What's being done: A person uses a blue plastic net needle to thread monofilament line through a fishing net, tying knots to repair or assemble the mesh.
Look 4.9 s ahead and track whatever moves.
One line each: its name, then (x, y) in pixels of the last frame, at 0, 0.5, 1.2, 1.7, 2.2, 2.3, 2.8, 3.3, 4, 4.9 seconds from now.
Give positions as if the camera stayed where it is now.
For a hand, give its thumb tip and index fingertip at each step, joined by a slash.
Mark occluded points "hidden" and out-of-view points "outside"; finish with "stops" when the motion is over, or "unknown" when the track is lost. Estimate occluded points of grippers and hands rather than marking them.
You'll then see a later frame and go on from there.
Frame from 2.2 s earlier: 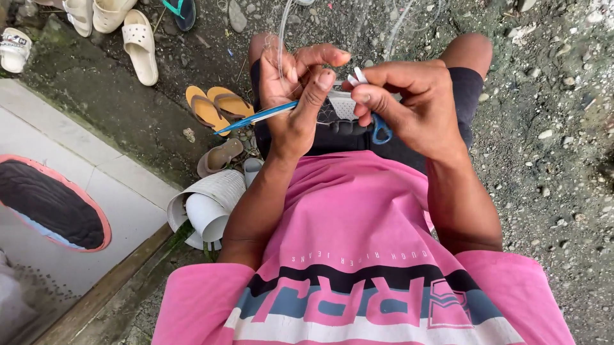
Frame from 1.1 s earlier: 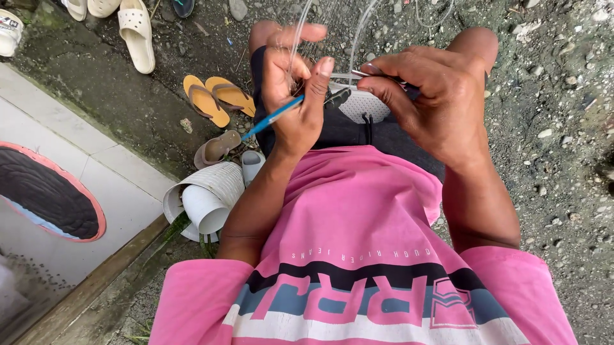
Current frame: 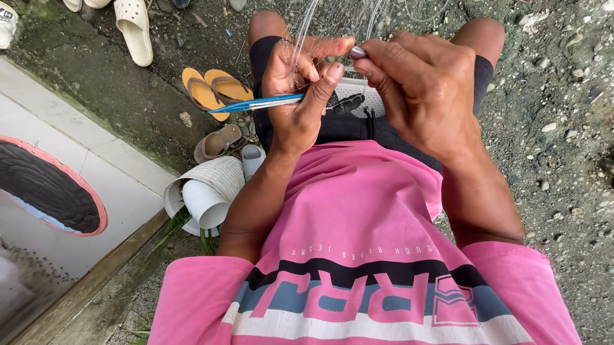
blue plastic net needle: (259, 103) (240, 86) (253, 94) (257, 88) (260, 83) (261, 85) (271, 89) (234, 27) (395, 22) (500, 11)
blue-handled scissors: (365, 58) (371, 66) (353, 40) (356, 38) (367, 34) (367, 35) (366, 36) (362, 93) hidden hidden
clear monofilament fishing net: (334, 24) (322, 24) (317, 21) (322, 21) (328, 20) (328, 21) (336, 25) (335, 19) outside outside
string of dark net sinkers: (347, 103) (343, 96) (346, 98) (347, 96) (351, 93) (350, 94) (348, 92) (335, 70) hidden (427, 44)
left hand: (335, 69)/(313, 76) (314, 54)/(294, 62) (327, 62)/(308, 74) (332, 59)/(312, 71) (335, 57)/(316, 67) (336, 58)/(317, 68) (339, 59)/(326, 72) (305, 15)/(284, 27) (351, 6)/outside (303, 19)/(245, 2)
right hand: (358, 60)/(363, 48) (344, 62)/(353, 55) (339, 36)/(352, 50) (348, 36)/(359, 42) (351, 34)/(383, 69) (350, 33)/(386, 70) (359, 34)/(401, 70) (353, 85)/(352, 82) (406, 26)/outside (457, 27)/(479, 39)

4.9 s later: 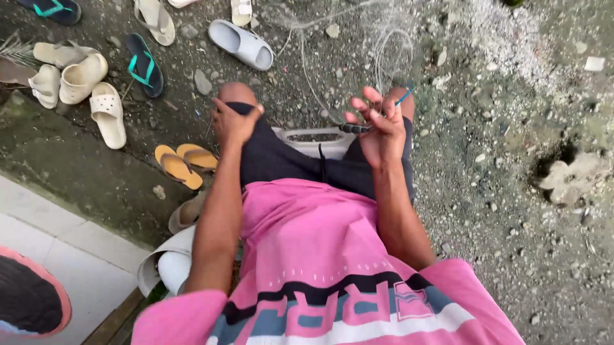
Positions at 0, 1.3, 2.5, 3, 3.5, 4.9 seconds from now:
blue plastic net needle: (395, 103) (416, 117) (400, 109) (403, 111) (379, 117) (266, 107)
clear monofilament fishing net: (369, 53) (382, 79) (364, 82) (365, 84) (342, 76) (291, 48)
string of dark net sinkers: (353, 127) (381, 135) (370, 132) (369, 134) (329, 124) (262, 112)
left hand: (261, 112)/(213, 103) (246, 120)/(223, 101) (150, 172)/(226, 133) (234, 107)/(211, 90) (310, 100)/(317, 95) (238, 87)/(252, 85)
right hand: (371, 115)/(387, 121) (402, 125)/(411, 125) (386, 118)/(396, 115) (387, 123)/(397, 121) (382, 116)/(368, 118) (391, 164)/(393, 169)

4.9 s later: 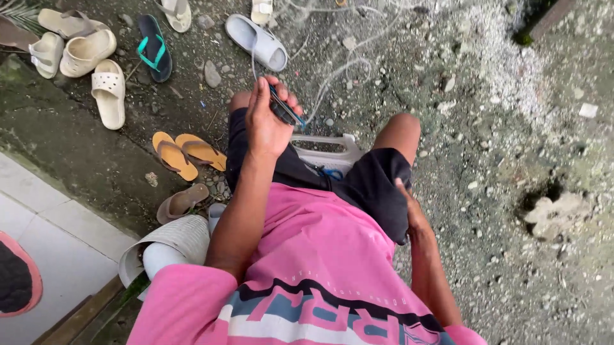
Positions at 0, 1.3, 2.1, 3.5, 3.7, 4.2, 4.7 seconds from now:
blue plastic net needle: (286, 107) (298, 119) (347, 137) (431, 176) (413, 162) (420, 161) (329, 153)
clear monofilament fishing net: (321, 53) (316, 93) (327, 86) (402, 83) (377, 93) (381, 106) (336, 98)
string of dark net sinkers: (281, 112) (297, 129) (312, 141) (295, 107) (272, 129) (303, 122) (264, 123)
left hand: (261, 84)/(276, 83) (270, 100)/(284, 99) (278, 126)/(297, 105) (328, 93)/(350, 89) (298, 111)/(310, 101) (329, 127)/(315, 127) (300, 118)/(283, 125)
right hand: (396, 179)/(395, 184) (388, 216)/(387, 203) (344, 135)/(345, 129) (429, 161)/(421, 148) (412, 150)/(406, 144) (417, 148)/(410, 142) (326, 163)/(333, 150)

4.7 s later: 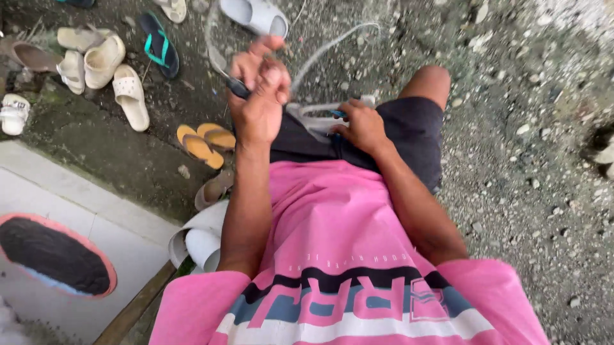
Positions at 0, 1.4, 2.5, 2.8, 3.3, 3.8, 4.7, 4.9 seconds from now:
blue plastic net needle: (338, 115) (346, 121) (373, 116) (357, 118) (347, 118) (357, 93) (371, 92) (467, 41)
blue-handled scissors: (333, 135) (325, 92) (341, 111) (334, 123) (328, 109) (346, 115) (326, 142) (326, 142)
clear monofilament fishing net: (312, 43) (300, 41) (311, 50) (319, 55) (317, 50) (302, 50) (334, 7) (336, 3)
string of dark net sinkers: (239, 88) (253, 126) (256, 119) (248, 117) (259, 118) (235, 100) (324, 97) (296, 89)
left hand: (276, 76)/(260, 87) (296, 102)/(274, 125) (291, 97)/(269, 116) (289, 103)/(263, 113) (297, 106)/(272, 116) (272, 88)/(252, 97) (381, 115)/(330, 98) (350, 92)/(315, 93)
right hand: (335, 125)/(341, 110) (326, 96)/(325, 88) (330, 109)/(339, 103) (318, 114)/(323, 104) (317, 102)/(317, 88) (341, 98)/(340, 94) (394, 88)/(355, 45) (500, 43)/(467, 2)

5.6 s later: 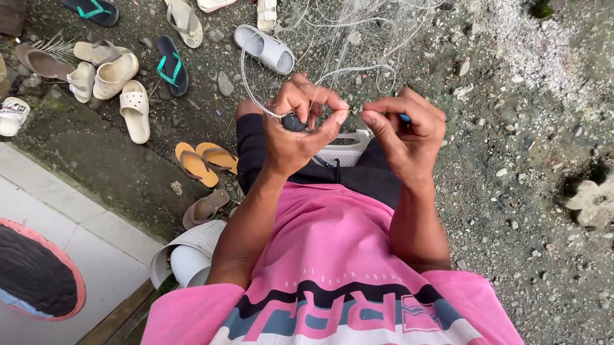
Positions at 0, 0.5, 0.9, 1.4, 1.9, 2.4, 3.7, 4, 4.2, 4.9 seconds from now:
blue plastic net needle: (404, 118) (413, 121) (382, 127) (378, 76) (424, 117) (415, 140) (340, 101) (320, 192) (337, 150) (348, 165)
clear monofilament fishing net: (345, 53) (340, 53) (347, 51) (343, 42) (387, 59) (379, 77) (350, 57) (340, 58) (340, 60) (339, 63)
string of dark net sinkers: (294, 123) (288, 119) (291, 114) (295, 108) (341, 109) (321, 128) (315, 121) (300, 115) (301, 113) (308, 117)
left hand: (347, 110)/(312, 123) (343, 103)/(310, 120) (343, 104)/(308, 116) (298, 89)/(310, 89) (362, 97)/(371, 89) (356, 125)/(363, 119) (343, 112)/(344, 109) (331, 101)/(335, 102) (330, 103)/(334, 103) (334, 102)/(340, 103)
right hand: (360, 114)/(365, 108) (376, 111)/(379, 107) (340, 115)/(347, 95) (354, 75)/(354, 77) (399, 105)/(398, 101) (383, 122)/(384, 118) (348, 107)/(342, 83) (313, 225)/(293, 220) (333, 154)/(358, 120) (401, 165)/(412, 170)

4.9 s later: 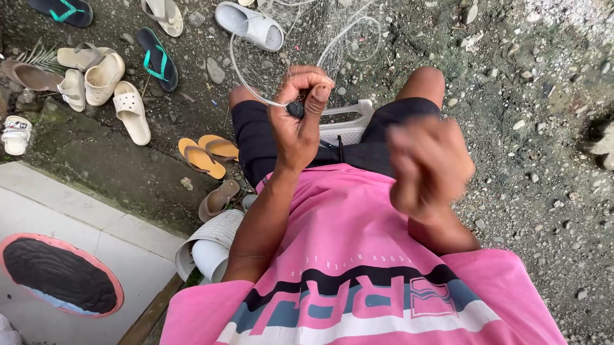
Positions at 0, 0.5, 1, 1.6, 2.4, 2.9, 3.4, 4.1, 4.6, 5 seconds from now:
blue plastic net needle: (345, 156) (354, 167) (404, 50) (339, 81) (312, 228) (335, 169) (377, 95) (347, 106) (313, 134) hidden
clear monofilament fishing net: (321, 43) (323, 42) (316, 37) (322, 37) (333, 44) (329, 45) (319, 55) (324, 51) (319, 52) (311, 52)
string of dark net sinkers: (296, 109) (297, 114) (274, 101) (285, 102) (301, 105) (288, 110) (274, 116) (296, 113) (289, 112) (284, 115)
left hand: (321, 89)/(329, 87) (316, 88)/(322, 92) (302, 87)/(307, 84) (304, 87)/(311, 103) (302, 81)/(310, 95) (306, 79)/(302, 97) (300, 100)/(304, 102) (328, 114)/(321, 99) (318, 119)/(310, 100) (331, 121)/(296, 97)
right hand: (402, 149)/(415, 154) (328, 149)/(315, 146) (379, 50)/(366, 57) (328, 79)/(331, 58) (300, 220)/(304, 210) (329, 162)/(311, 147) (379, 110)/(365, 54) (350, 96)/(358, 90) (303, 154)/(297, 152) (313, 296)/(297, 290)

